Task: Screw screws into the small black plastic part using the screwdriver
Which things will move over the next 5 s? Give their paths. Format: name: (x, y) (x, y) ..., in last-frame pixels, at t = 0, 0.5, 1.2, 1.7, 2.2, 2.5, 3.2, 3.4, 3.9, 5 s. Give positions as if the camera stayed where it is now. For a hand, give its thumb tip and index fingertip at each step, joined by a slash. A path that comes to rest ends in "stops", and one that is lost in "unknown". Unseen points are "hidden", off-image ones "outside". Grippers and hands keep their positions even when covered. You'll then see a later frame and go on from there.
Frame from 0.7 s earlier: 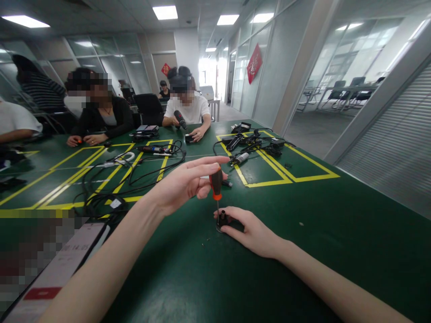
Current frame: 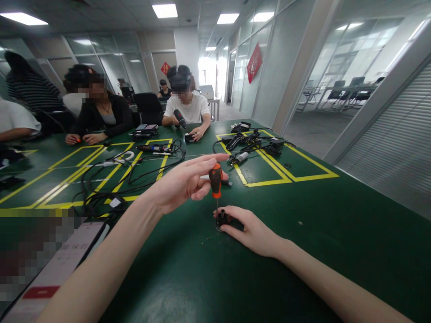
left hand: (219, 161)/(229, 159) (223, 163)/(220, 175) (221, 160)/(223, 176) (225, 165)/(229, 177) (223, 166)/(229, 170) (218, 159)/(223, 177) (216, 159)/(226, 173) (224, 166)/(229, 172) (218, 156)/(227, 174) (224, 165)/(228, 177)

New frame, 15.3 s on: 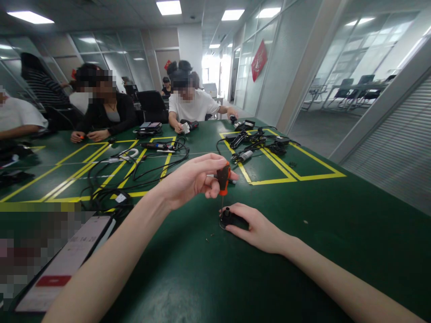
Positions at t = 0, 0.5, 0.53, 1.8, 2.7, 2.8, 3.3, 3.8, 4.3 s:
left hand: (228, 160)/(228, 167) (230, 163)/(227, 168) (230, 163)/(227, 168) (224, 160)/(234, 170) (231, 167)/(237, 164) (230, 165)/(235, 167) (233, 169)/(236, 168) (231, 164)/(236, 165) (231, 163)/(235, 162)

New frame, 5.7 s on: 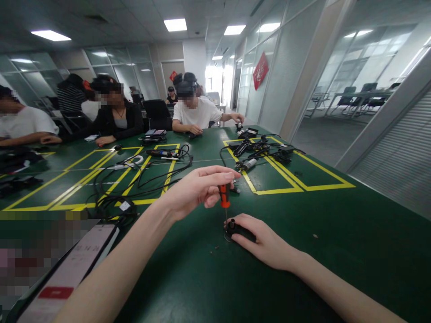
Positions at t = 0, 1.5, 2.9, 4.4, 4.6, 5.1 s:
left hand: (239, 176)/(237, 180) (235, 164)/(237, 188) (238, 167)/(238, 189) (232, 166)/(237, 186) (239, 174)/(238, 189) (236, 168)/(238, 189)
right hand: (231, 235)/(226, 231) (232, 224)/(228, 224) (230, 235)/(226, 228) stops

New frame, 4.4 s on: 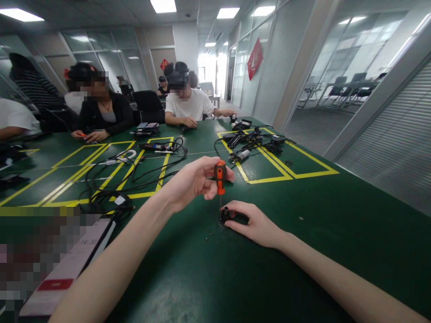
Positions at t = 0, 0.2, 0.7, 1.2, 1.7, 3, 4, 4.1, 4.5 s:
left hand: (224, 157)/(230, 176) (231, 164)/(230, 179) (228, 158)/(230, 179) (228, 158)/(229, 179) (232, 163)/(232, 175) (232, 168)/(228, 176) (222, 159)/(227, 181) (223, 160)/(228, 181) (227, 164)/(230, 181)

